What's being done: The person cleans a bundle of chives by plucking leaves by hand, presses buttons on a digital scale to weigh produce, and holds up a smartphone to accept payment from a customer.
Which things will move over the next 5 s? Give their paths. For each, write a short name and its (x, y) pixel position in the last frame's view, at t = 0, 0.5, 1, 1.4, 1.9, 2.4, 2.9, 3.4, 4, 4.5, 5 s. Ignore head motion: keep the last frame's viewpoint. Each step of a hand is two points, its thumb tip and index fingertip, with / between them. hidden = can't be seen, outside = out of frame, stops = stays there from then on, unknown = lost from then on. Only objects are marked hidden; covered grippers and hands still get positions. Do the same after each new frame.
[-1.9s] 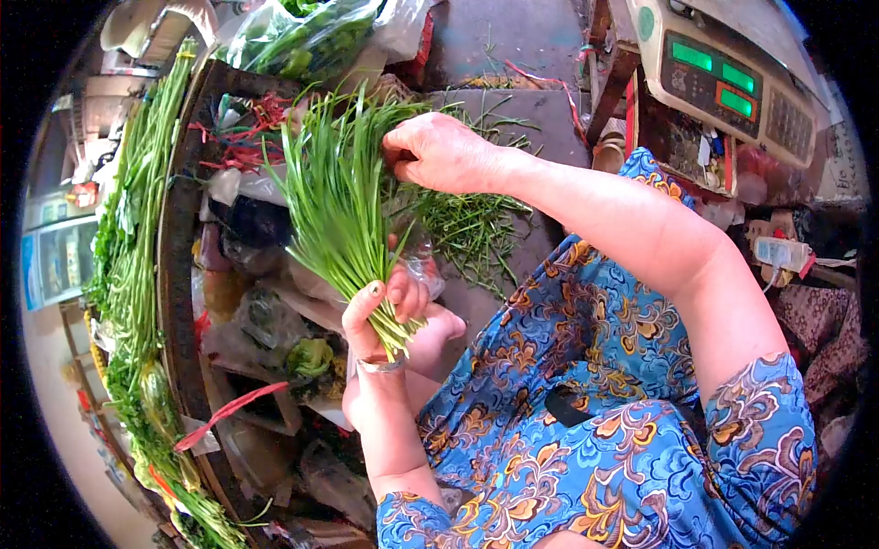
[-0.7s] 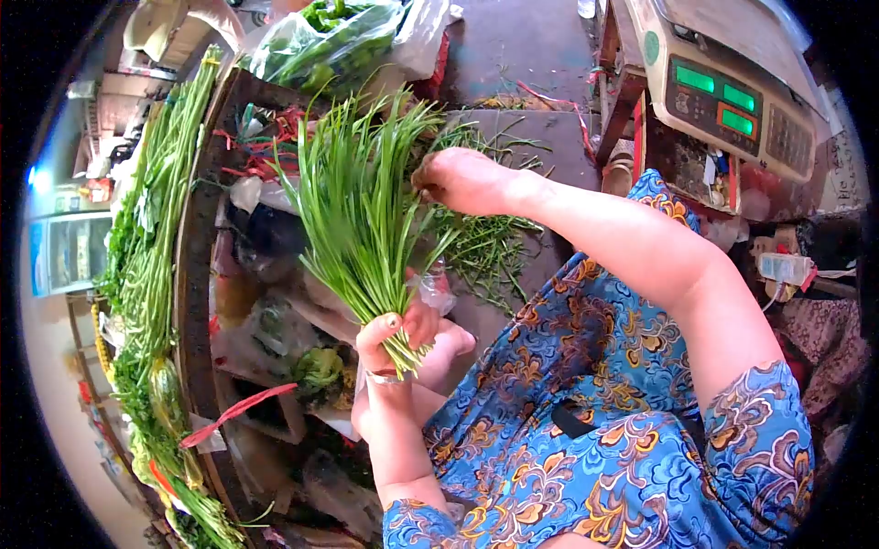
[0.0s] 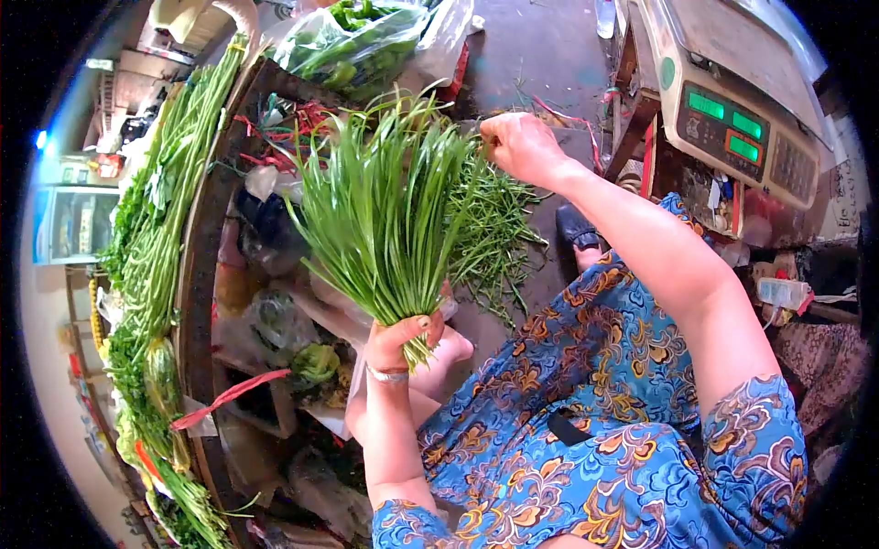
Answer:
bundle of green chives: (387, 231) (402, 234) (412, 239) (422, 237) (425, 236) (425, 228) (428, 222) (450, 224) (441, 221) (421, 225) (426, 225)
left hand: (422, 321)/(437, 285) (434, 331)/(432, 323) (442, 323)/(440, 301) (443, 325)/(441, 303) (450, 318)/(446, 301) (447, 307)/(446, 293) (435, 308)/(432, 292) (433, 303)/(430, 279) (420, 310)/(418, 283) (394, 311)/(387, 286) (386, 316)/(371, 275)
right hand: (488, 145)/(494, 141) (479, 153)/(456, 87) (457, 127)/(455, 133) (474, 113)/(480, 108) (475, 102)/(459, 95) (457, 189)/(457, 178) (479, 96)/(489, 95) (441, 145)/(446, 159) (485, 120)/(460, 77) (504, 111)/(493, 108) (474, 138)/(470, 123)

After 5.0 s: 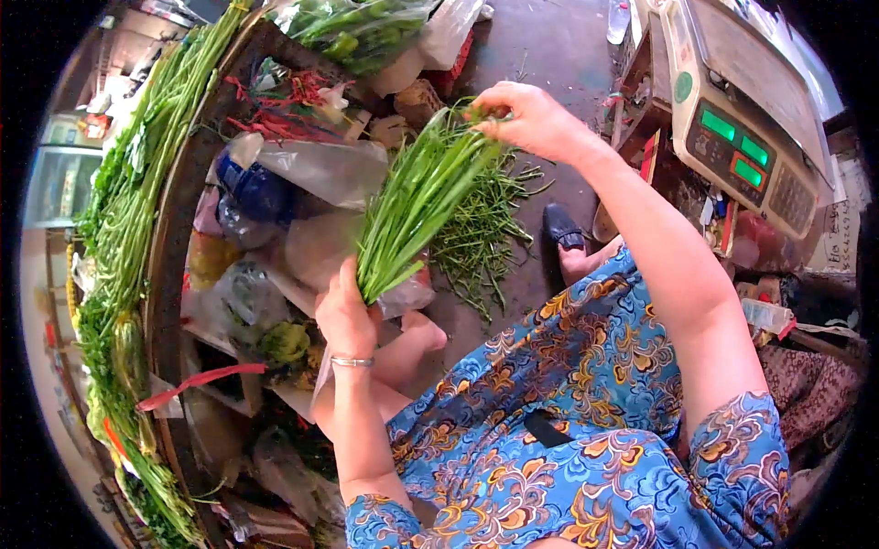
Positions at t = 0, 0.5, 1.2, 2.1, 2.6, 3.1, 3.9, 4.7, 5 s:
bundle of green chives: (415, 209) (416, 216) (416, 237) (461, 258) (469, 250) (473, 257) (457, 244) stops
left hand: (364, 301)/(353, 257) (364, 293)/(347, 247) (373, 291)/(368, 251) (411, 315)/(404, 256) (416, 327)/(401, 260) (416, 320)/(410, 252) (395, 292)/(390, 263) (388, 289)/(386, 257) (390, 289)/(389, 268)
right hand: (478, 123)/(475, 108) (461, 149)/(462, 149) (447, 240)/(436, 235) (450, 224)/(446, 220) (460, 170)/(450, 163) (452, 223)/(451, 225) (480, 142)/(479, 138) (470, 197)/(504, 190) (462, 225)/(475, 213)

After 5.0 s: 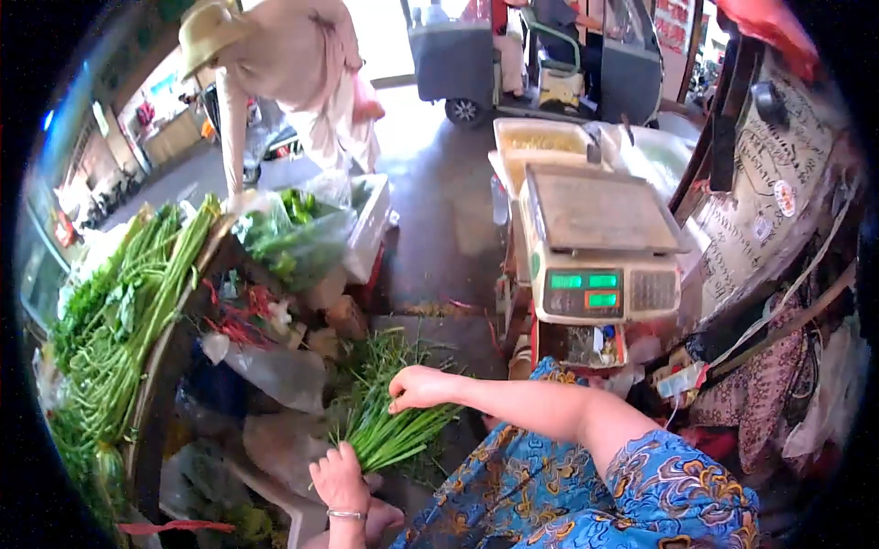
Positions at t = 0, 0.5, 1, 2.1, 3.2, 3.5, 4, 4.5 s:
bundle of green chives: (391, 428) (391, 430) (394, 431) (393, 421) (319, 405) (312, 423) (311, 410) (322, 407)
left hand: (347, 465)/(344, 449) (350, 472)/(347, 456) (352, 468)/(352, 444) (344, 464)/(344, 439) (326, 463)/(312, 448) (342, 462)/(338, 452) (346, 463)/(342, 451) (353, 464)/(352, 453)
right hand: (393, 412)/(402, 403) (385, 411)/(384, 398) (373, 400)/(380, 398) (395, 345)/(391, 336) (428, 312)/(422, 311) (411, 343)/(398, 322) (390, 354)/(391, 345) (386, 337)/(376, 324)

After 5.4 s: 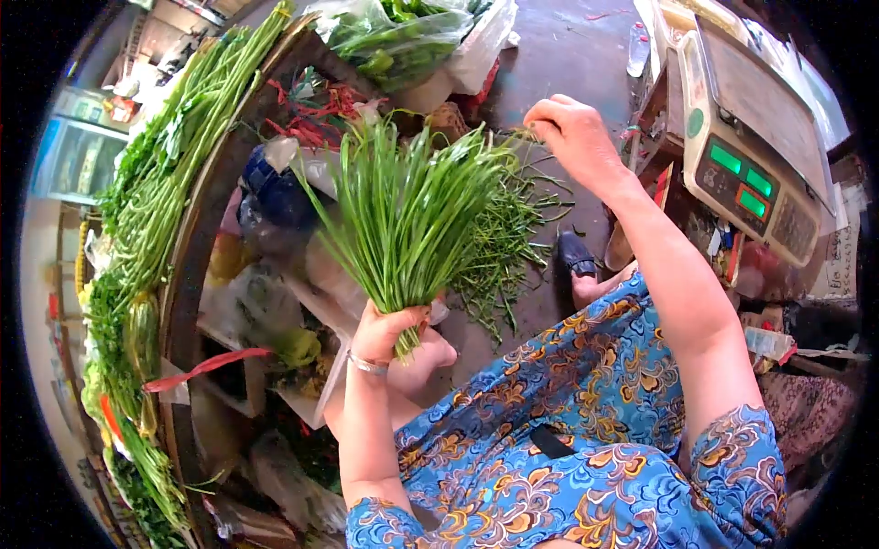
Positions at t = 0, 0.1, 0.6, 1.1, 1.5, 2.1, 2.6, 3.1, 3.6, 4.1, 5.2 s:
bundle of green chives: (407, 228) (402, 226) (416, 163) (482, 161) (478, 160) (460, 141) (451, 149) (426, 179) (399, 194) (423, 197) (432, 214)
left hand: (422, 312)/(427, 285) (423, 308)/(424, 282) (427, 247)/(398, 207) (437, 232)/(427, 195) (480, 254)/(438, 203) (499, 273)/(421, 194) (481, 277)/(474, 256) (458, 281)/(451, 260) (433, 276)/(430, 270) (450, 287)/(447, 275) (456, 282)/(454, 275)
right hand: (539, 123)/(530, 117) (534, 122)/(529, 114) (432, 270)/(426, 235) (442, 191)/(424, 193) (447, 191)/(446, 185) (432, 219)/(426, 197) (438, 259)/(425, 233) (443, 250)/(422, 231) (494, 173)/(492, 170) (480, 184)/(486, 175) (470, 179)/(469, 178)

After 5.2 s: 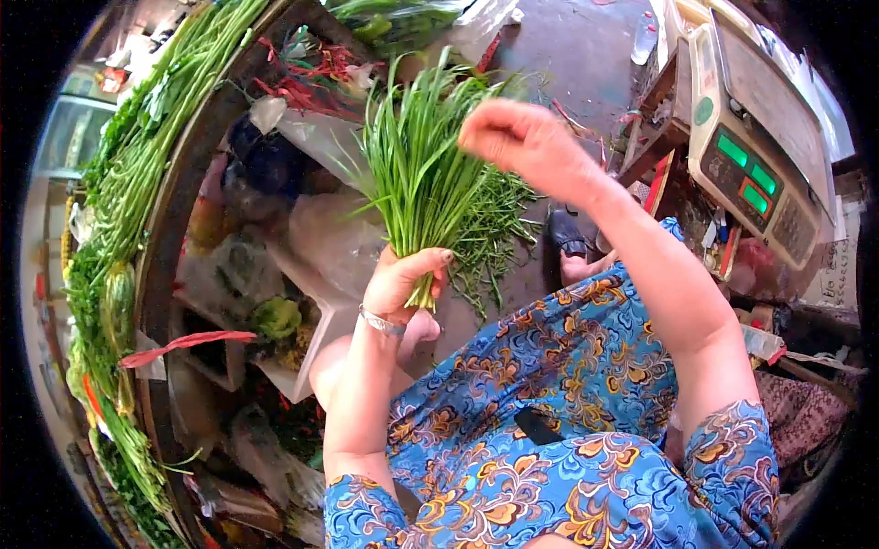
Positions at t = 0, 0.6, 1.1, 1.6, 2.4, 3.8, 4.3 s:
bundle of green chives: (423, 178) (419, 173) (431, 161) (432, 170) (429, 166) (462, 194) (452, 186)
left hand: (445, 252)/(443, 245) (451, 240)/(444, 234) (456, 245)/(450, 235) (455, 252)/(449, 243) (446, 258)/(440, 240) (459, 277)/(456, 252) (446, 272)/(444, 250)
right hand: (467, 141)/(467, 139) (452, 198)/(455, 189) (441, 235)/(441, 233) (505, 120)/(504, 118) (535, 121)/(533, 117) (477, 133)/(485, 125) (481, 138)/(500, 143)

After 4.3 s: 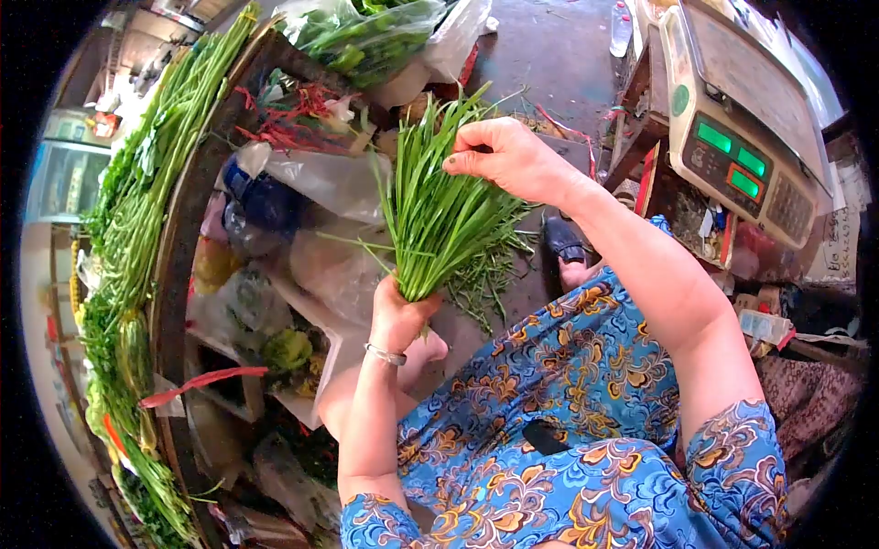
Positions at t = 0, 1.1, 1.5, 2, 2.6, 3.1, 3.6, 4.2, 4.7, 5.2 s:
bundle of green chives: (434, 213) (435, 234) (439, 223) (429, 223) (440, 214) (447, 220) (442, 220) (450, 242) (451, 236) (483, 216)
left hand: (437, 297)/(433, 276) (442, 289)/(433, 272) (441, 293)/(434, 277) (442, 289)/(432, 272) (428, 289)/(419, 269) (425, 288)/(416, 267) (410, 291)/(400, 273) (416, 289)/(407, 273) (418, 296)/(409, 280) (435, 302)/(431, 281)
right hand: (449, 167)/(469, 169) (434, 173)/(430, 183) (467, 173)/(469, 163) (438, 233)/(439, 222) (475, 135)/(463, 119) (467, 154)/(467, 152) (482, 114)/(491, 109) (447, 212)/(450, 207) (449, 164)/(449, 158) (438, 283)/(436, 277)

